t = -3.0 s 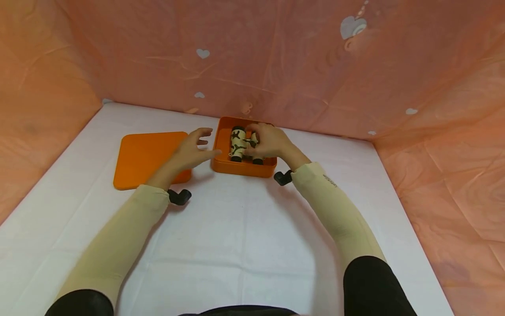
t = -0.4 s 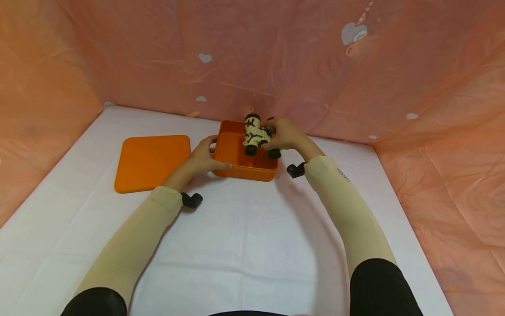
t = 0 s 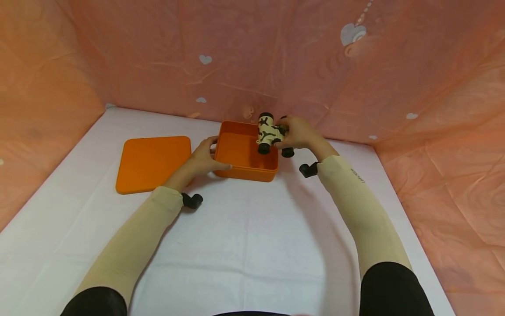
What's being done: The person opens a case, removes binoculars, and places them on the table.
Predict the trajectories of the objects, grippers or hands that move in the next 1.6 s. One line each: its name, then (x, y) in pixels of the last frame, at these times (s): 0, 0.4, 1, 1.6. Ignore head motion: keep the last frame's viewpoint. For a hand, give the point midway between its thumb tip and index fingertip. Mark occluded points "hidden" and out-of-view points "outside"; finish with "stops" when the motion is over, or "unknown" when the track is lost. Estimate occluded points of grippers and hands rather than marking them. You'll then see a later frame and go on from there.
camouflage binoculars: (275, 134) (289, 136) (302, 143) (306, 152)
right hand: (271, 136) (284, 138) (298, 145) (303, 153)

